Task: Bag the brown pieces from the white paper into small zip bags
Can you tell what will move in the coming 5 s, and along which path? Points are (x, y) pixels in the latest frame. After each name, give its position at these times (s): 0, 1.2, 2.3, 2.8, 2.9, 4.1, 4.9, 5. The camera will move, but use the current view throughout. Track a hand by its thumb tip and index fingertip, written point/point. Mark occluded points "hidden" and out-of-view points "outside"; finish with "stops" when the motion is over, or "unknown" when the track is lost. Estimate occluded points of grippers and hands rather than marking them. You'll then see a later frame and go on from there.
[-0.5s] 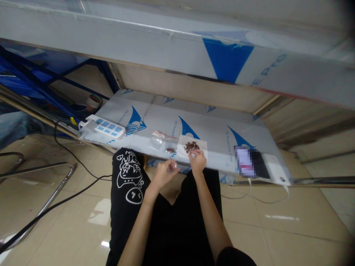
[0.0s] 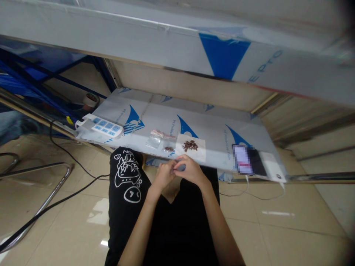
small clear zip bag: (175, 171) (179, 167) (181, 165) (180, 167) (180, 167) (181, 170) stops
left hand: (176, 171)/(179, 168) (175, 157)/(177, 162) (178, 161)/(178, 160) (176, 160)/(176, 160) (177, 160)/(177, 160) (179, 163)/(178, 165) (182, 165)/(182, 165) (182, 164)/(182, 165)
right hand: (175, 170)/(175, 169) (185, 161)/(183, 158) (186, 160)/(183, 160) (184, 161)/(181, 161) (184, 161)/(181, 161) (188, 161)/(188, 168) (186, 163)/(185, 166) (188, 163)/(185, 165)

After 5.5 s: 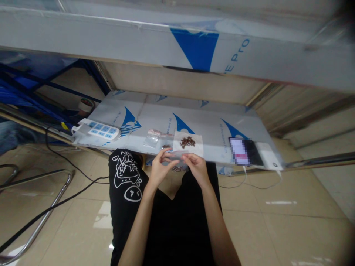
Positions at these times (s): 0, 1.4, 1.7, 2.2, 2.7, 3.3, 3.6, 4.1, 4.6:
small clear zip bag: (177, 163) (166, 143) stops
small clear zip bag: hidden hidden hidden (152, 140) (177, 162) (170, 166) (170, 163) (169, 160) (175, 161)
left hand: (178, 162)/(174, 152) (156, 143)/(155, 139) (154, 143)/(155, 142) (149, 139)/(151, 136) (173, 158)/(175, 159) (168, 163)/(166, 162) (171, 163)/(173, 166) stops
right hand: (184, 157)/(182, 156) (196, 154)/(195, 150) (194, 153)/(194, 151) (193, 155)/(191, 152) (184, 157)/(180, 156) (174, 163)/(173, 164) (173, 163)/(171, 163) (174, 162)/(172, 163) (180, 161)/(179, 159)

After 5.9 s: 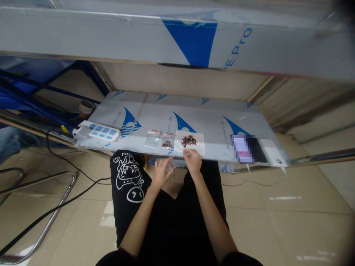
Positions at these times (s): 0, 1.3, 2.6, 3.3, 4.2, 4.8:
left hand: (175, 168)/(173, 159) (175, 166)/(176, 162) (174, 161)/(174, 158) (182, 170)/(179, 168) (181, 166)/(181, 165) (172, 156)/(174, 159)
right hand: (185, 151)/(183, 151) (174, 164)/(174, 164) (183, 152)/(182, 151) (197, 146)/(198, 144) (183, 157)/(181, 156) (199, 145)/(199, 141)

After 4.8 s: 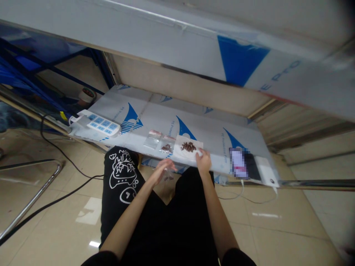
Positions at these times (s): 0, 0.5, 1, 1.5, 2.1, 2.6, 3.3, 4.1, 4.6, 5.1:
small clear zip bag: (169, 173) (169, 169) (171, 171) (171, 172) (171, 171) (174, 174) (177, 171) stops
left hand: (171, 162)/(173, 165) (177, 169)/(176, 168) (177, 173)/(177, 172) (177, 174)/(177, 172) (175, 170)/(177, 168) (172, 166)/(177, 164) (172, 163)/(173, 169) (174, 166)/(177, 168) (175, 167)/(176, 167) (177, 167)/(178, 168)
right hand: (198, 154)/(199, 149) (187, 158)/(187, 156) (191, 154)/(192, 152) (191, 148)/(193, 149) (172, 167)/(170, 167) (178, 172)/(177, 171) (184, 169)/(182, 166) (184, 169)/(182, 168) stops

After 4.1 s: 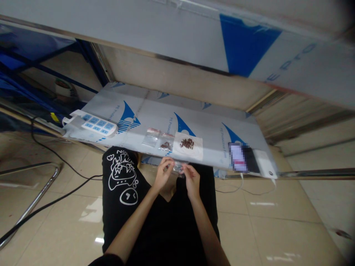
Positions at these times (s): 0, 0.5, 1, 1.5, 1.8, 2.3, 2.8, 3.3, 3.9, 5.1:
left hand: (174, 163)/(177, 166) (175, 164)/(176, 164) (177, 165)/(178, 166) (174, 162)/(175, 167) (176, 164)/(176, 168) (180, 167)/(179, 167) (179, 167)/(178, 166) (179, 169)/(177, 173) (180, 168)/(178, 171) (178, 166)/(176, 170)

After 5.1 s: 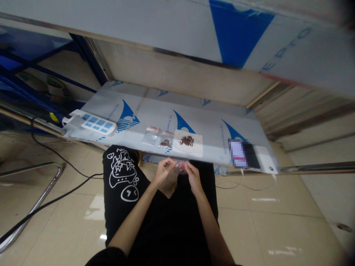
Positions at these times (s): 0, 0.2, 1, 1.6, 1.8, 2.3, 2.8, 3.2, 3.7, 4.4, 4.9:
small clear zip bag: (179, 168) (180, 170) (178, 149) (180, 145) (175, 144) (167, 141) stops
left hand: (178, 163)/(176, 167) (180, 165)/(179, 167) (180, 144)/(180, 144) (179, 135)/(179, 137) (174, 134)/(174, 134) (151, 141)/(150, 135) (152, 139)/(151, 135) (158, 137)/(153, 137) (158, 136)/(152, 128) (156, 136)/(152, 131) (151, 138)/(153, 137)
right hand: (185, 163)/(180, 164) (182, 164)/(180, 165) (184, 143)/(181, 142) (186, 135)/(182, 136) (178, 139)/(176, 139) (169, 141)/(174, 134) (169, 143)/(175, 134) (173, 145)/(172, 139) (176, 150)/(177, 144) (176, 153)/(178, 145) (178, 151)/(177, 147)

